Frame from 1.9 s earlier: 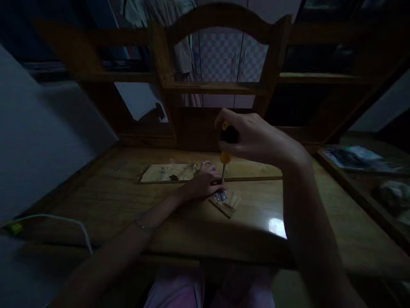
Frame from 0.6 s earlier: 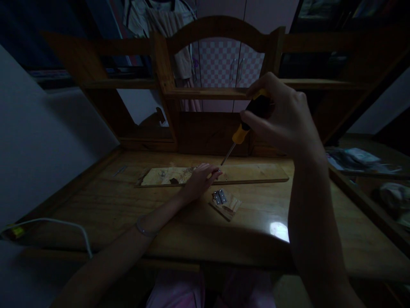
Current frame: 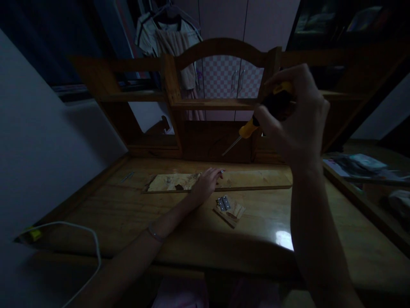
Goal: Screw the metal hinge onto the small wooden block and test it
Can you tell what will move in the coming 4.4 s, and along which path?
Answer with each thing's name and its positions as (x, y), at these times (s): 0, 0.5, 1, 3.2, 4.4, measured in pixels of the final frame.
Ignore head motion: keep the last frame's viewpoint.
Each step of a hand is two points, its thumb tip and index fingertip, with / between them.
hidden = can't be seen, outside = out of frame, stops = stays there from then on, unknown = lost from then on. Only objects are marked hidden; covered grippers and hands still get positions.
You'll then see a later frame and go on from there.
yellow and black screwdriver: (252, 125) (279, 119) (290, 117) (294, 222) (263, 218)
metal hinge: (223, 204) (223, 204) (223, 204) (220, 202) (120, 176)
small screw: (222, 171) (129, 172) (155, 158) hidden hidden
left hand: (220, 176)/(226, 172) (133, 171)/(134, 171) (155, 159)/(152, 163) (222, 199)/(222, 197) (126, 172)/(124, 171)
right hand: (264, 109)/(266, 89) (311, 92)/(342, 42) (341, 80)/(384, 29) (313, 246)/(305, 233) (261, 227)/(260, 213)

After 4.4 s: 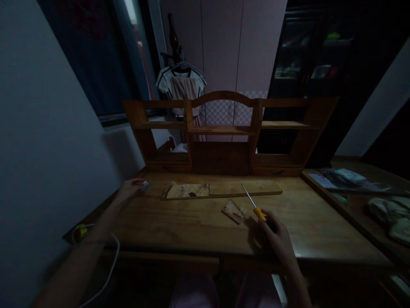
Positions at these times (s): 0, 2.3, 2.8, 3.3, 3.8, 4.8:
yellow and black screwdriver: (261, 215) (168, 175) stops
small wooden block: (234, 211) (234, 211) (234, 211) (236, 213) (241, 211) (247, 215)

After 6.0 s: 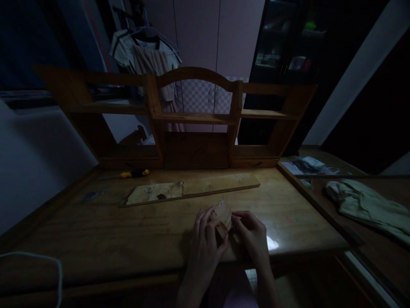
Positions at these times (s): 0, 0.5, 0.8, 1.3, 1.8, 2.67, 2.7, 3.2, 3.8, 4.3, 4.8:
small wooden block: (222, 217) (221, 219) (222, 219) (222, 218) (222, 219) (224, 217) (224, 217) (225, 218) (224, 221) (223, 224) (223, 226)
left hand: (220, 232)/(220, 224) (220, 233)/(220, 229) (220, 234)/(221, 228) (221, 233)/(221, 229) (221, 234)/(221, 230) (220, 233)/(221, 228) (220, 233)/(221, 228) (222, 235)/(221, 224) (212, 221)/(211, 214) (212, 220)/(211, 219) (211, 221)/(210, 225)

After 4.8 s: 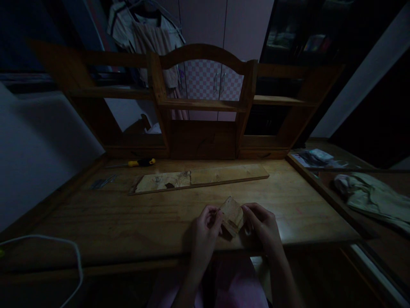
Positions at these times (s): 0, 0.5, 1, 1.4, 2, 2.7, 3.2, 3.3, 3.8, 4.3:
small wooden block: (232, 216) (224, 203) (228, 204) (228, 204) (232, 207) (231, 207) (231, 206) (231, 207) (140, 183) hidden
left hand: (222, 211)/(220, 215) (214, 206)/(212, 207) (219, 208)/(217, 208) (220, 208)/(218, 208) (224, 211)/(222, 211) (223, 212)/(222, 211) (224, 212)/(222, 210) (225, 212)/(223, 210) (132, 189)/(130, 189) (104, 183)/(98, 188)
right hand: (245, 208)/(242, 211) (241, 211)/(239, 199) (241, 212)/(239, 202) (243, 211)/(239, 202) (242, 210)/(242, 209) stops

